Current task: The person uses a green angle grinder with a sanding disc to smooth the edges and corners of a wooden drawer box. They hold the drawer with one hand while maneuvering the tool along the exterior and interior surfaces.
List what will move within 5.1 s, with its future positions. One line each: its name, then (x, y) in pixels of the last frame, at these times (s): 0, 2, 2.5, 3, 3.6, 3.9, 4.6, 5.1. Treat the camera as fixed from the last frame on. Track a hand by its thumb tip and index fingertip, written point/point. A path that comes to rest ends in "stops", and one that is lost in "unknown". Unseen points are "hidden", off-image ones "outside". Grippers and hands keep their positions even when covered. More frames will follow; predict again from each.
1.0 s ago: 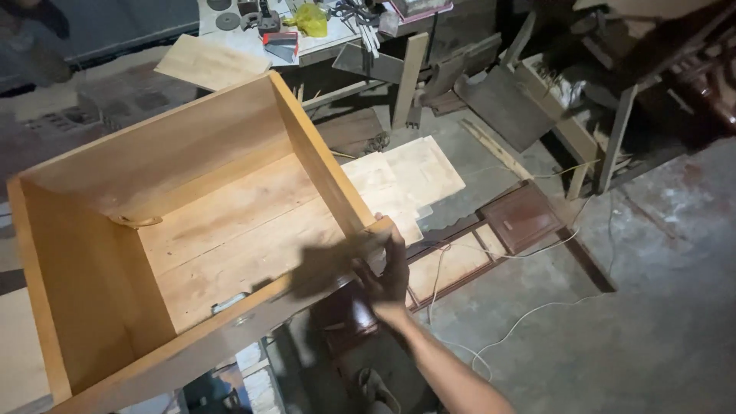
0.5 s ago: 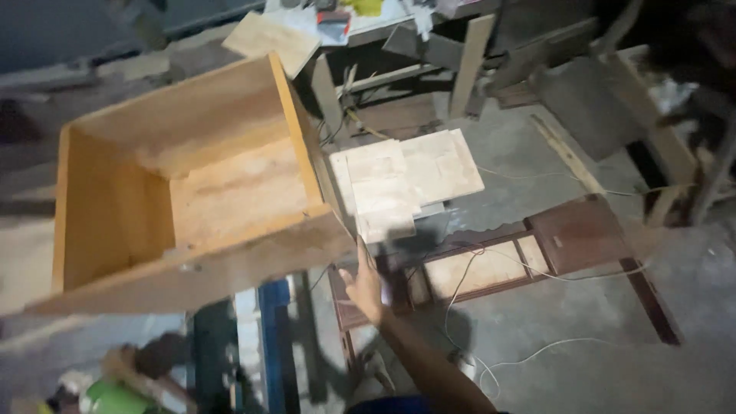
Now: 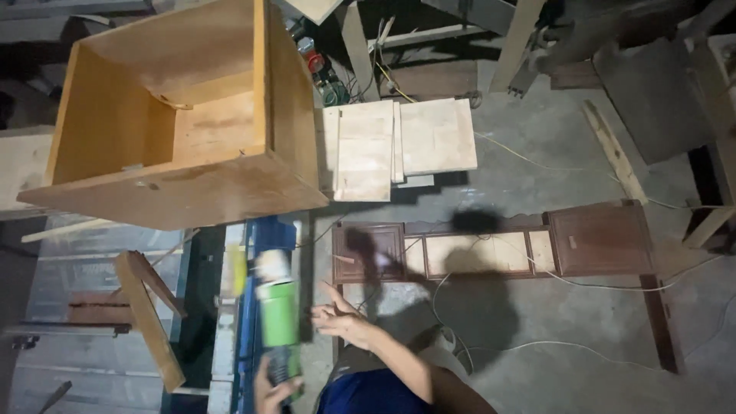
wooden drawer box: (184, 127) (191, 126) (166, 132) (161, 128) (176, 137) (174, 149) (185, 138) (183, 136)
green angle grinder with sanding disc: (277, 313) hidden hidden hidden (429, 294) (387, 295) (316, 294) (302, 288)
left hand: (300, 380)/(272, 355) (218, 135)/(233, 159) (143, 132)/(183, 152) (70, 128)/(119, 141) (193, 171)/(213, 191) (186, 178)/(206, 193) (212, 191)/(199, 177) (211, 194)/(202, 180)

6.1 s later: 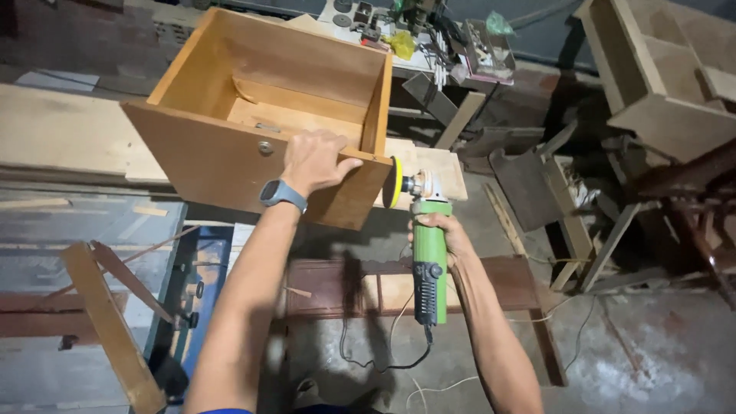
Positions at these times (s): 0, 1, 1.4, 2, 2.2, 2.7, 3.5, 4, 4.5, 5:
wooden drawer box: (270, 121) (301, 116) (305, 110) (314, 114) (315, 116) (323, 111) (318, 111) (321, 111) (318, 114) (313, 113)
green angle grinder with sanding disc: (429, 247) (402, 264) (389, 278) (398, 271) (407, 266) (389, 281) (403, 267) (377, 281) (392, 272) (384, 280)
left hand: (360, 162)/(343, 151) (366, 160)/(337, 153) (346, 161)/(324, 152) (342, 162)/(318, 150) (340, 162)/(315, 152) (339, 163)/(317, 150) (342, 165)/(318, 152) (337, 165)/(315, 153) stops
right hand: (416, 220)/(416, 213) (394, 245)/(399, 228) (382, 258)/(386, 243) (394, 252)/(397, 234) (401, 247)/(404, 226) (383, 259)/(387, 247) (397, 249)/(399, 228) (372, 263)/(377, 255) (386, 253)/(390, 237) (379, 259)/(383, 246)

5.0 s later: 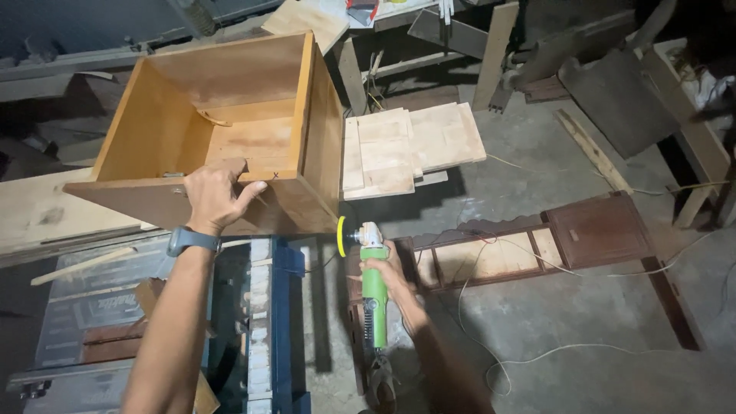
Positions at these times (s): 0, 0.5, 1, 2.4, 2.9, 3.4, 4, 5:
wooden drawer box: (219, 140) (214, 143) (207, 149) (185, 169) (177, 165) (190, 155) (198, 150) (189, 164)
green angle grinder with sanding disc: (373, 282) (373, 277) (373, 280) (363, 247) (365, 254) (368, 268) (381, 276) (359, 260)
left hand: (263, 185)/(239, 181) (266, 183)/(245, 175) (267, 182)/(243, 178) (268, 182)/(256, 171) (262, 185)/(252, 168) (265, 183)/(250, 171) (261, 181)/(246, 173) (261, 182)/(251, 169)
right hand: (359, 263)/(372, 243) (360, 259)/(371, 240) (358, 262)/(369, 240) (338, 227)/(351, 210) (340, 234)/(354, 214) (348, 247)/(363, 222) (366, 258)/(373, 244) (335, 234)/(351, 196)

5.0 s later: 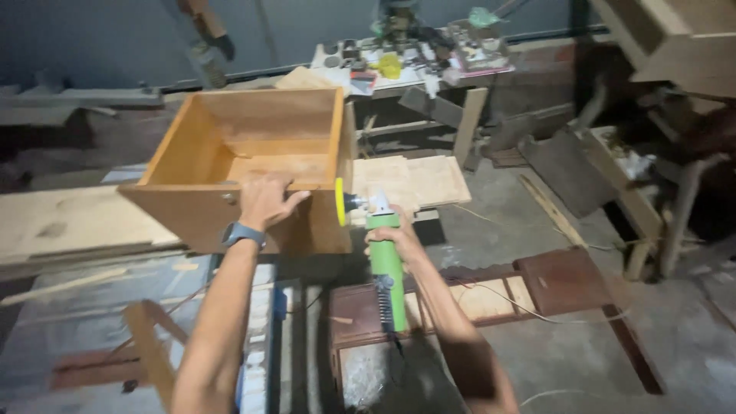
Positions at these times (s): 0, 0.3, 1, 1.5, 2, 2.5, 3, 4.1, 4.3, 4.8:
wooden drawer box: (247, 173) (252, 173) (268, 161) (260, 163) (247, 175) (242, 177) (248, 168) (228, 186) (224, 184) (228, 197)
green angle grinder with sanding disc: (385, 262) (387, 264) (386, 291) (385, 288) (386, 272) (385, 261) (385, 279) (404, 183) (326, 161) (179, 185)
left hand: (306, 192)/(294, 183) (308, 193)/(294, 184) (304, 197)/(286, 189) (306, 194)/(288, 188) (310, 191)/(295, 185) (308, 193)/(295, 187) (307, 196)/(288, 189) (233, 210)/(152, 210) (217, 216)/(138, 209) (181, 218)/(160, 213)
right hand: (368, 236)/(379, 209) (369, 242)/(378, 219) (375, 272)/(381, 259) (374, 271)/(379, 256) (368, 251)/(378, 231) (366, 241)/(377, 215) (369, 260)/(377, 241) (378, 161)/(395, 134) (289, 145)/(307, 114) (135, 192)/(151, 138)

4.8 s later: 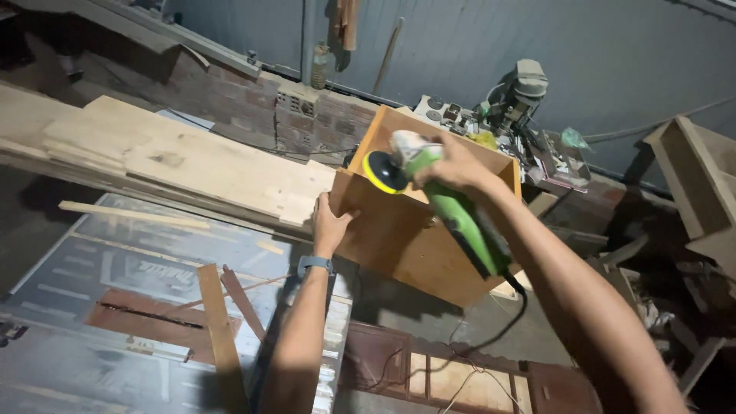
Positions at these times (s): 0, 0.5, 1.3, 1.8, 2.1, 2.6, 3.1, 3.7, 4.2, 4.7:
wooden drawer box: (414, 213) (423, 214) (421, 209) (419, 204) stops
green angle grinder with sanding disc: (443, 198) (411, 190) (427, 204) (457, 218) (473, 228) (498, 242) (539, 265) (582, 286) (613, 287) (546, 262)
right hand: (411, 188)/(424, 145) (373, 184)/(382, 143) (390, 193)/(401, 152) (423, 208)/(436, 169) (442, 215)/(453, 178) (467, 229)/(480, 190) (505, 248)/(521, 210) (547, 269)/(567, 231) (582, 273)/(603, 236) (513, 247)/(524, 207)

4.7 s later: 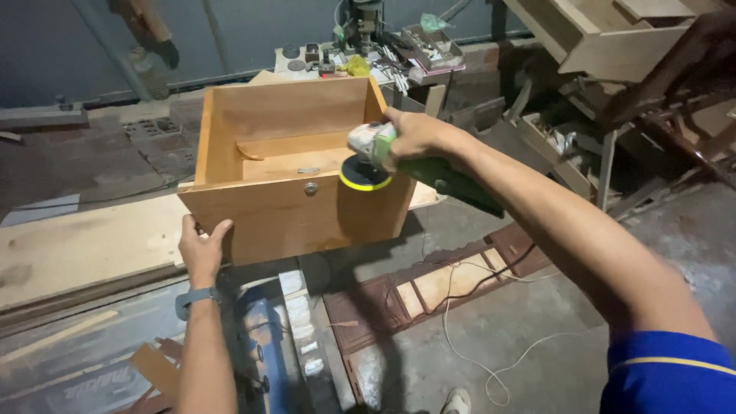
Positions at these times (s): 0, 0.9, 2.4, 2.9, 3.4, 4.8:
green angle grinder with sanding disc: (423, 167) (489, 161) (269, 163) (294, 162) (340, 161) (497, 159)
right hand: (387, 170)/(382, 125) (457, 165)/(457, 120) (235, 179)/(215, 136) (263, 180)/(243, 135) (309, 172)/(293, 129) (464, 163)/(462, 119)

